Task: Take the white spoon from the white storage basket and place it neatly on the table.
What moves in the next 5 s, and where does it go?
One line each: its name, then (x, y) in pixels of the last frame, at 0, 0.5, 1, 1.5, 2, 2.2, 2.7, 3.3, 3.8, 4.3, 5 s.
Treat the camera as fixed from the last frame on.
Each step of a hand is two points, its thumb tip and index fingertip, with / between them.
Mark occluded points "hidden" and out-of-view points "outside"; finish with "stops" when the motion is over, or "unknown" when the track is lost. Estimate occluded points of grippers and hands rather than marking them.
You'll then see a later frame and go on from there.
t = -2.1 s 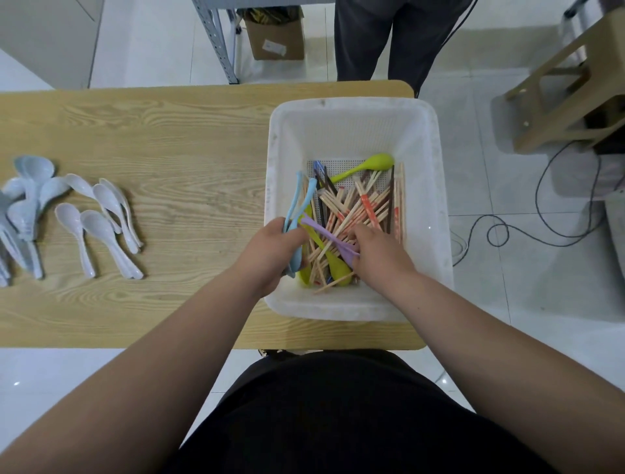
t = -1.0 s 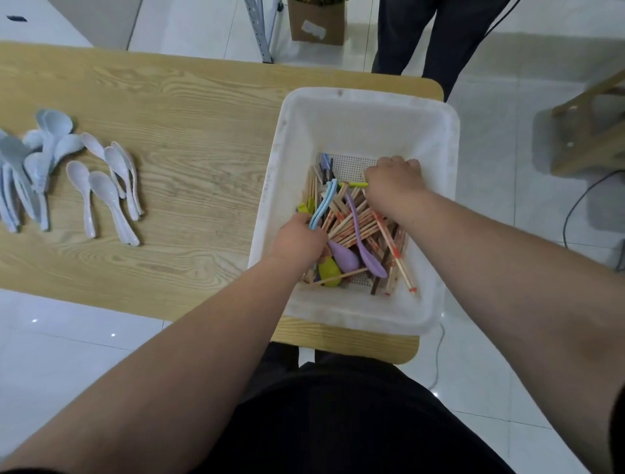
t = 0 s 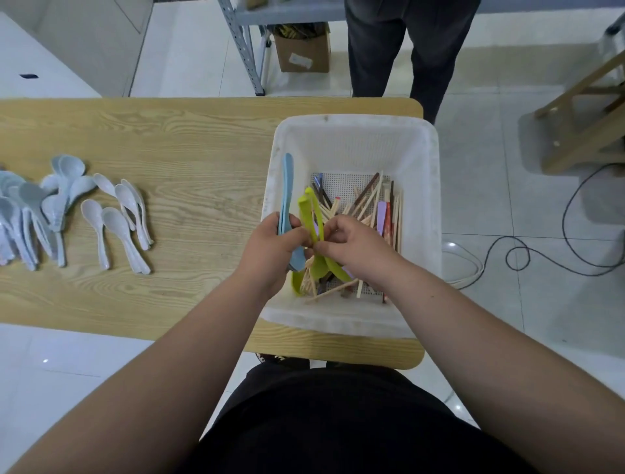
pair of blue plastic spoons: (286, 215) (235, 213) (158, 235) (170, 238) (175, 214) (182, 212) (188, 259) (201, 260) (201, 246) (210, 239) (197, 225)
green plastic spoon: (322, 235) (257, 232) (152, 241) (163, 235) (152, 220) (162, 214) (184, 221) (206, 216) (212, 215) (207, 209) (216, 220)
green plastic spoon: (312, 239) (252, 232) (160, 255) (172, 246) (168, 236) (179, 226) (198, 237) (208, 244) (211, 249) (220, 231) (226, 232)
left hand: (307, 236)/(298, 228) (241, 227)/(240, 227) (165, 252)/(169, 242) (167, 255)/(172, 240) (167, 225)/(170, 227) (175, 218)/(180, 213) (181, 248)/(196, 236) (195, 246)/(189, 239) (194, 231)/(200, 223) (200, 246)/(196, 235) (185, 256)/(183, 241)
right hand: (312, 244)/(322, 239) (246, 219)/(262, 214) (141, 228)/(171, 226) (180, 243)/(171, 236) (169, 210)/(160, 213) (175, 214)/(174, 215) (196, 247)/(193, 232) (214, 248)/(214, 233) (201, 249)/(216, 231) (212, 246)/(220, 224) (217, 242)/(222, 227)

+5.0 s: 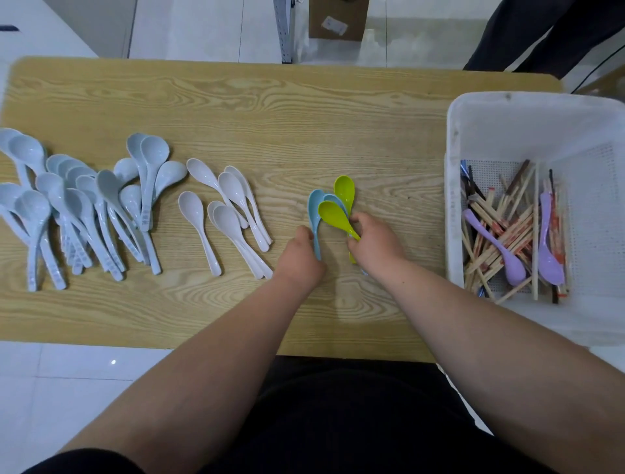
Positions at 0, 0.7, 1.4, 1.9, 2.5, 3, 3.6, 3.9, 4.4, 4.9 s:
green plastic spoon: (347, 227) (322, 228) (333, 244) stops
green plastic spoon: (460, 225) (460, 225) (460, 225) (460, 225) (460, 225) (461, 245) (462, 267) (497, 250) (536, 238) (456, 227)
purple plastic spoon: (500, 248) (500, 248) (500, 248) (510, 267) (515, 233) (488, 250) (474, 254) (479, 237) (544, 246) (462, 234)
purple plastic spoon: (547, 242) (547, 242) (547, 242) (549, 261) (581, 218) (496, 247) (489, 253) (494, 235) (561, 249) (476, 244)
left hand: (318, 258)/(311, 240) (334, 266)/(335, 230) (489, 264)/(499, 241) (497, 254)/(496, 242) (509, 257)/(520, 253) (500, 271)/(500, 263) (480, 274)/(477, 261) (485, 257)/(484, 243) (560, 267)/(562, 249) (484, 268)/(476, 241)
right hand: (349, 240)/(347, 222) (369, 270)/(356, 237) (553, 262)/(539, 247) (558, 263)/(533, 233) (586, 202)/(585, 215) (502, 233)/(490, 236) (475, 276)/(460, 272) (519, 257)/(512, 246) (572, 225)/(584, 222) (484, 220)/(468, 218)

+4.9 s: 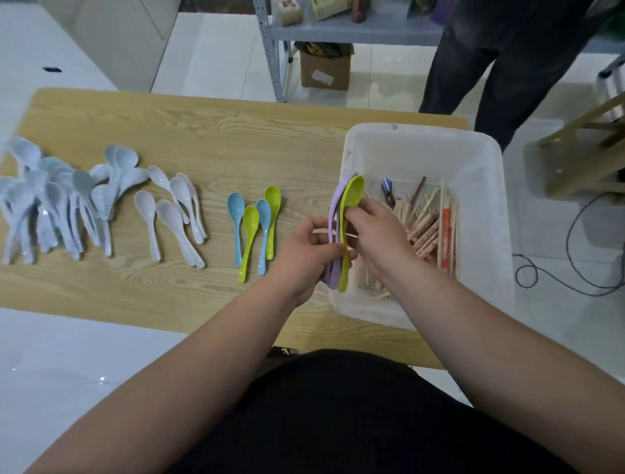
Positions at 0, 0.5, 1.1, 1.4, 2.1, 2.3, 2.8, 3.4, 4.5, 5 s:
green plastic spoon: (344, 227) (273, 251) (282, 235) (277, 234) (270, 223) (266, 223) (264, 228) stops
purple plastic spoon: (332, 227) (245, 255) (240, 226) (227, 224) (236, 204) (233, 210) stops
purple plastic spoon: (336, 233) (248, 255) (251, 223) stops
bunch of wrapped wooden chopsticks: (422, 235) (422, 235) (422, 235) (422, 235) (422, 235) (422, 235) (422, 235) (419, 247) (402, 242) (394, 236)
left hand: (341, 252)/(338, 231) (250, 267)/(246, 257) (230, 240)/(230, 228) (238, 262)/(241, 241) (240, 250)/(250, 225) (240, 248)/(250, 223) (331, 248)/(340, 223) (408, 274)/(399, 241) (387, 265)/(392, 264) (389, 258)/(391, 262)
right hand: (346, 215)/(340, 215) (250, 252)/(253, 250) (274, 236)/(281, 223) (264, 259)/(265, 240) (263, 251)/(266, 237) (263, 248)/(266, 224) (371, 258)/(369, 237) (430, 295)/(429, 275) (423, 263)/(438, 245) (415, 264)/(419, 268)

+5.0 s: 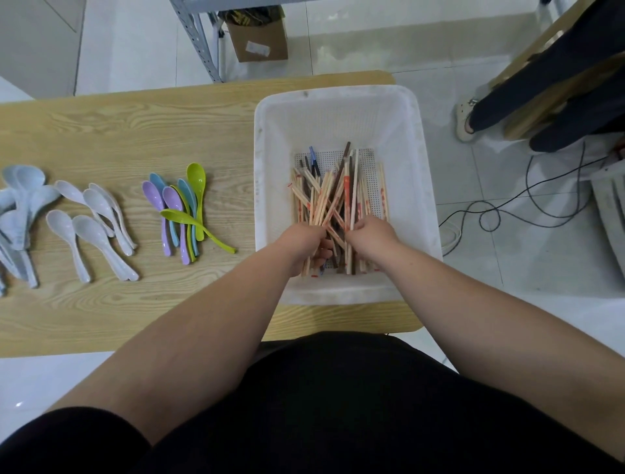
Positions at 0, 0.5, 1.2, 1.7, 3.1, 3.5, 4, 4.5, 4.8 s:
bunch of wrapped wooden chopsticks: (324, 210) (318, 208) (328, 203) (329, 202) (340, 203) (324, 193) (218, 200) (230, 232) (252, 241)
left hand: (322, 234)/(326, 238) (315, 230)/(319, 225) (320, 227)/(314, 225) (328, 226)/(321, 226) (341, 220)/(339, 216) (340, 210)/(323, 200) (242, 229)/(233, 213) (246, 262)/(235, 239) (263, 262)/(246, 245)
right hand: (350, 235)/(353, 239) (371, 229)/(364, 213) (339, 220)/(350, 213) (340, 229)/(344, 222) (339, 215)/(331, 207) (326, 199)/(316, 206) (236, 198)/(234, 203) (260, 242)/(263, 192) (272, 240)/(274, 192)

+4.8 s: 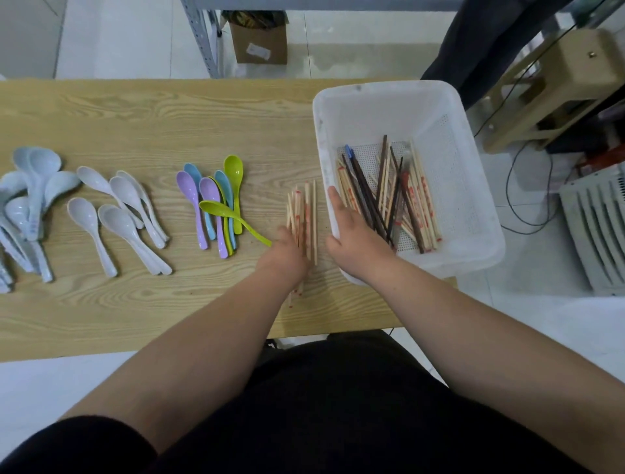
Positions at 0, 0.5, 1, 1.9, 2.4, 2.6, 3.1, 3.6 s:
green plastic spoon: (235, 217) (235, 217) (235, 217) (235, 217) (230, 213) (225, 213) (201, 208) (210, 210)
left hand: (307, 257)/(287, 239) (312, 255)/(301, 218) (324, 262)/(330, 229) (261, 265)/(244, 252) (252, 221)/(253, 207) (240, 219)/(249, 218) (206, 242)/(209, 239) (227, 247)/(217, 220)
right hand: (328, 233)/(332, 185) (330, 231)/(336, 186) (337, 228)/(344, 183) (329, 230)/(338, 185) (324, 232)/(333, 185) (324, 232)/(333, 186) (314, 235)/(325, 187) (315, 230)/(333, 189)

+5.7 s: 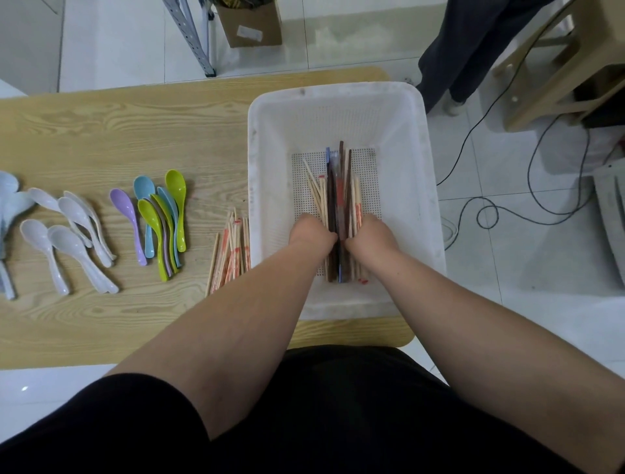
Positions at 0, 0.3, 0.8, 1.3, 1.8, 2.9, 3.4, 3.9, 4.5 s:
white plastic storage basket: (343, 198) (343, 198) (343, 198) (343, 198) (343, 198) (336, 210) (342, 205) stops
bunch of wrapped wooden chopsticks: (350, 223) (346, 225) (342, 223) (341, 214) (276, 229) (233, 267) (231, 260) stops
left hand: (330, 234)/(320, 234) (332, 234)/(328, 234) (324, 226)/(315, 229) (334, 224)/(343, 225) (285, 222)/(290, 226) (215, 275)/(216, 257) (219, 276)/(205, 260) (210, 264)/(199, 244) (317, 230)/(310, 226)
right hand: (346, 233)/(354, 230) (343, 234)/(346, 233) (349, 238)/(350, 227) (341, 220)/(332, 215) (283, 254)/(264, 218) (230, 284)/(251, 233) (280, 273)/(291, 253) (332, 250)/(349, 225) (346, 242)/(360, 227)

